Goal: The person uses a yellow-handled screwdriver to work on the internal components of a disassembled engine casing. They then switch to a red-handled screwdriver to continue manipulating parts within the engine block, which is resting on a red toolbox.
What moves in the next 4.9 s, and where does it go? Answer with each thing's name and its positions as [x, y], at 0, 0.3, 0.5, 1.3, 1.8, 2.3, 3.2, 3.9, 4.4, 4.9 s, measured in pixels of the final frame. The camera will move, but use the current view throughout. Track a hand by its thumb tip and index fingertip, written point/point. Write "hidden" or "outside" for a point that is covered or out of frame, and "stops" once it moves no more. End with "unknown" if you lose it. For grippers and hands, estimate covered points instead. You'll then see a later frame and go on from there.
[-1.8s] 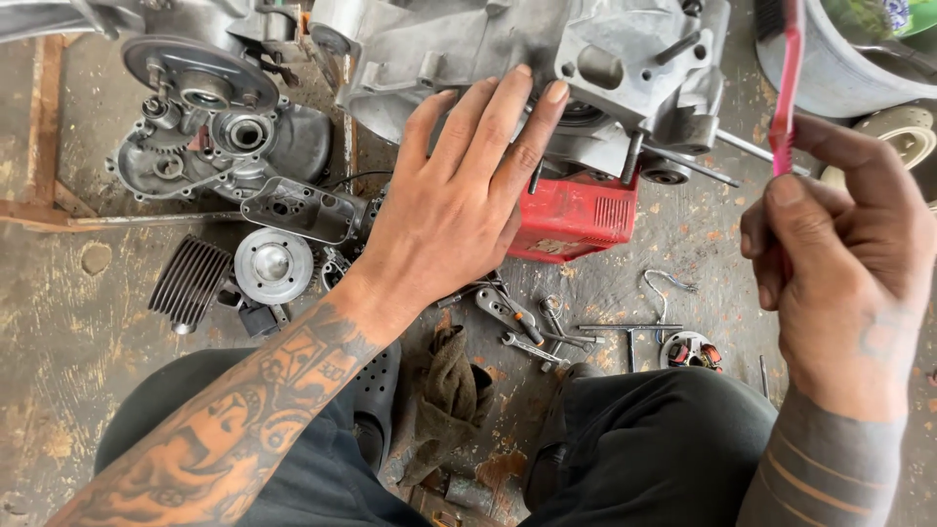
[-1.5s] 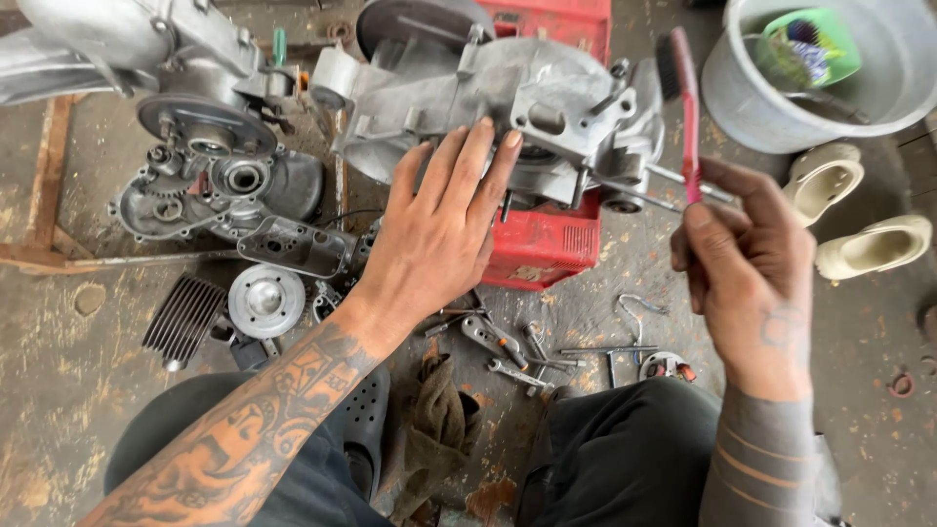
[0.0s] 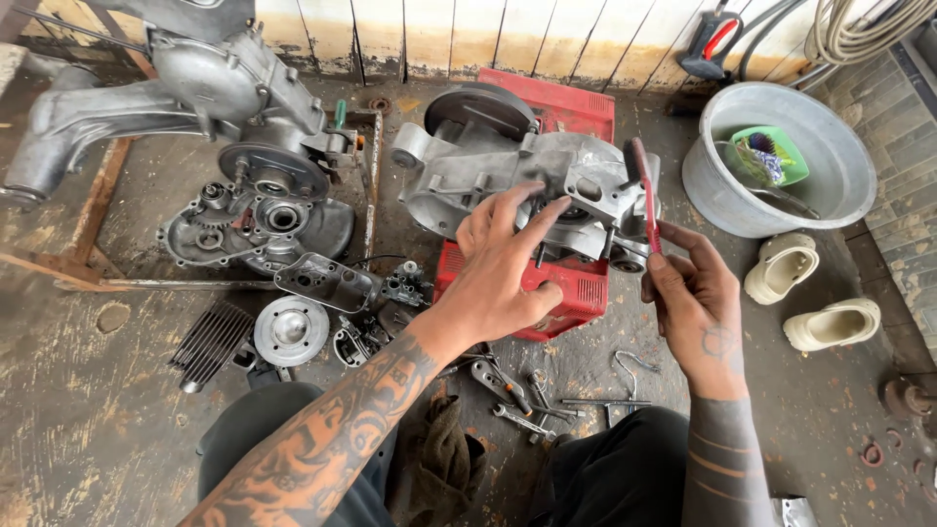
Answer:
red-handled brush: [650, 217] [645, 214] [647, 216] [608, 236] [617, 232] [604, 225] [615, 222] stops
left hand: [551, 288]/[573, 202] [532, 273]/[573, 193] [538, 260]/[575, 190] [523, 224]/[538, 157] [510, 219]/[527, 160] [506, 218]/[523, 162] [520, 224]/[555, 173] [521, 234]/[547, 201] [522, 230]/[553, 183] [520, 231]/[546, 200]
right hand: [657, 256]/[656, 225] [652, 258]/[652, 227] [654, 261]/[654, 231] [630, 282]/[621, 253] [627, 279]/[622, 246] [619, 275]/[614, 244] [629, 273]/[626, 239] [632, 270]/[628, 238] [628, 272]/[624, 238] [626, 276]/[621, 242]

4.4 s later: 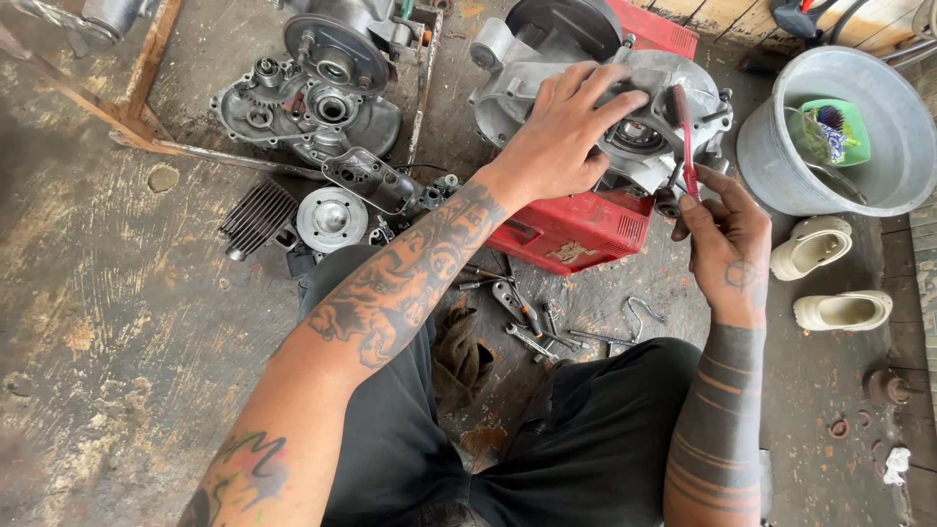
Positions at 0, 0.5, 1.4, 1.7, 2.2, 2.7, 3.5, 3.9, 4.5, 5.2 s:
red-handled brush: [688, 149] [689, 153] [645, 157] [647, 162] [646, 163] [637, 159] [692, 79] [685, 47] [682, 53] [804, 146]
silver engine casing with studs and dark drum: [606, 102] [608, 105] [605, 92] [600, 90] [602, 91] [600, 99] [591, 91] [585, 86] [590, 88] [599, 84]
left hand: [590, 147]/[637, 99] [589, 147]/[627, 116] [586, 128]/[611, 64] [568, 111]/[590, 47] [554, 98]/[574, 50] [574, 130]/[606, 67] [544, 112]/[540, 43] [533, 98]/[540, 46] [536, 104]/[543, 52] [551, 117]/[599, 39]
right hand: [692, 203]/[696, 170] [689, 208]/[691, 173] [654, 211]/[661, 172] [656, 215]/[658, 182] [653, 206]/[658, 179] [646, 208]/[648, 177] [731, 104]/[729, 91] [724, 52]/[719, 52] [718, 67]/[714, 61] [829, 200]/[830, 180]

